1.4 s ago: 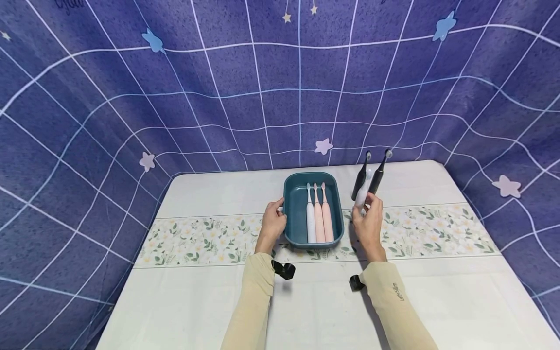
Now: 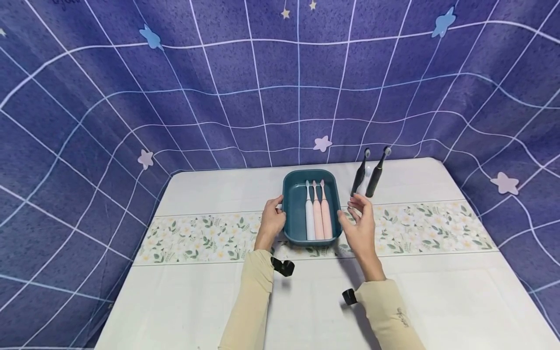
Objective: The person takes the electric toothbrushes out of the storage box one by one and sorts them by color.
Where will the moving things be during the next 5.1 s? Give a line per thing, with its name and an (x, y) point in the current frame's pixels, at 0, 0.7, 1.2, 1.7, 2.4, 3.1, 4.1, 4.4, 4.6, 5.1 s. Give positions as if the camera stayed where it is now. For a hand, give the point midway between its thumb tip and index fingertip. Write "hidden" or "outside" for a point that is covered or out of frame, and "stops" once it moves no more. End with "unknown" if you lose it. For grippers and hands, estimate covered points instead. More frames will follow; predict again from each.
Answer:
white electric toothbrush: (309, 212) (309, 212) (309, 212) (306, 211) (300, 210) (296, 210) (295, 211) (297, 207) (299, 205) (305, 197)
right hand: (341, 203) (308, 207) (303, 210) (298, 209) (293, 209) (292, 210) (289, 212) (291, 207) (294, 205) (301, 198)

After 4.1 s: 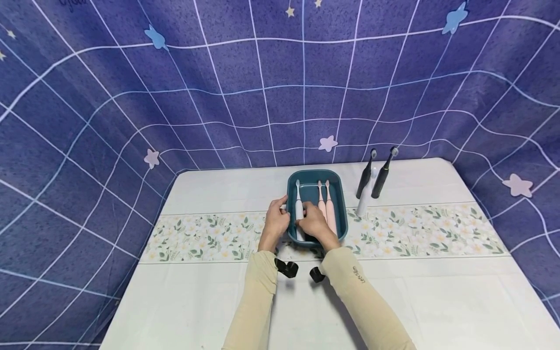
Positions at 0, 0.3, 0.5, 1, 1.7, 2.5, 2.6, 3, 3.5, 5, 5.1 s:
white electric toothbrush: (299, 211) (301, 207) (304, 205) (310, 197) (317, 192) (332, 193) (333, 194) (343, 196) (361, 199) (386, 194) (386, 194)
right hand: (293, 212) (296, 208) (298, 205) (305, 199) (313, 195) (326, 197) (328, 198) (338, 203) (356, 206) (381, 198) (381, 198)

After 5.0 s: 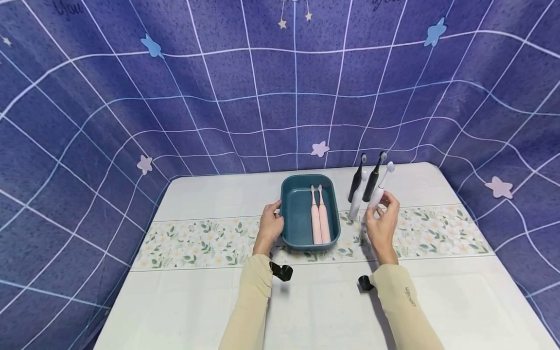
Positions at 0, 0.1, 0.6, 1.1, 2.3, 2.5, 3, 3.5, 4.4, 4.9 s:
right hand: (372, 201) (372, 200) (370, 200) (368, 200) (367, 205) (368, 205) (374, 206) (361, 208) (325, 205) (313, 210)

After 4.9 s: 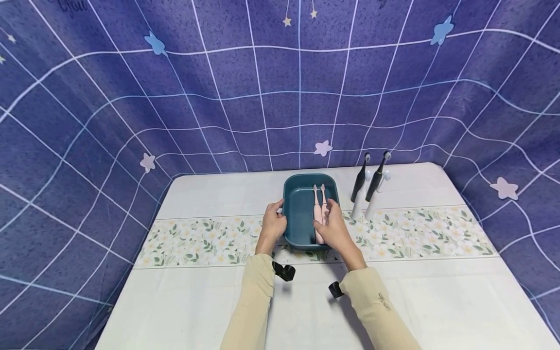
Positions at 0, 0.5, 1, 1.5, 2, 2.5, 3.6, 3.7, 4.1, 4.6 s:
pink electric toothbrush: (318, 215) (317, 215) (313, 214) (305, 214) (298, 217) (296, 216) (298, 211) (299, 210) (304, 207) (308, 200)
right hand: (316, 209) (311, 210) (304, 211) (300, 210) (297, 212) (293, 215) (292, 213) (293, 212) (299, 208) (303, 202)

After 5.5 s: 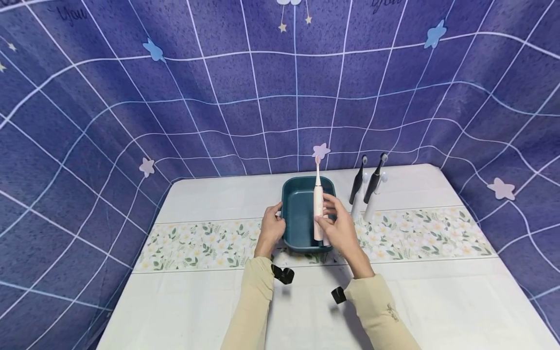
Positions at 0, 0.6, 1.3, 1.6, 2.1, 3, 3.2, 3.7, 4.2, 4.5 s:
pink electric toothbrush: (318, 201) (334, 201) (352, 204) (357, 206) (357, 214) (357, 218) (356, 219) stops
right hand: (313, 206) (330, 208) (347, 210) (353, 211) (353, 216) (352, 222) (352, 223) stops

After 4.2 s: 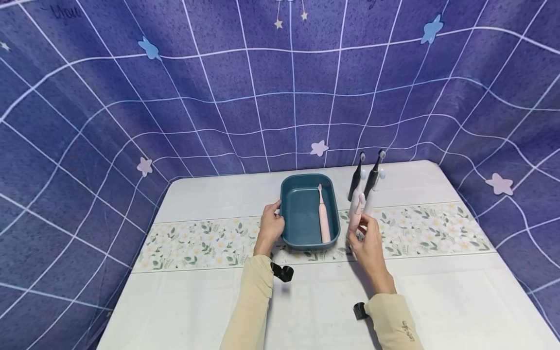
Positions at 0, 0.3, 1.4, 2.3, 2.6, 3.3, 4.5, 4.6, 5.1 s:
pink electric toothbrush: (323, 215) (323, 215) (323, 215) (323, 215) (321, 209) (317, 211) (296, 216) stops
right hand: (350, 223) (353, 223) (326, 219) (311, 209) (310, 209) (309, 206) (292, 216) stops

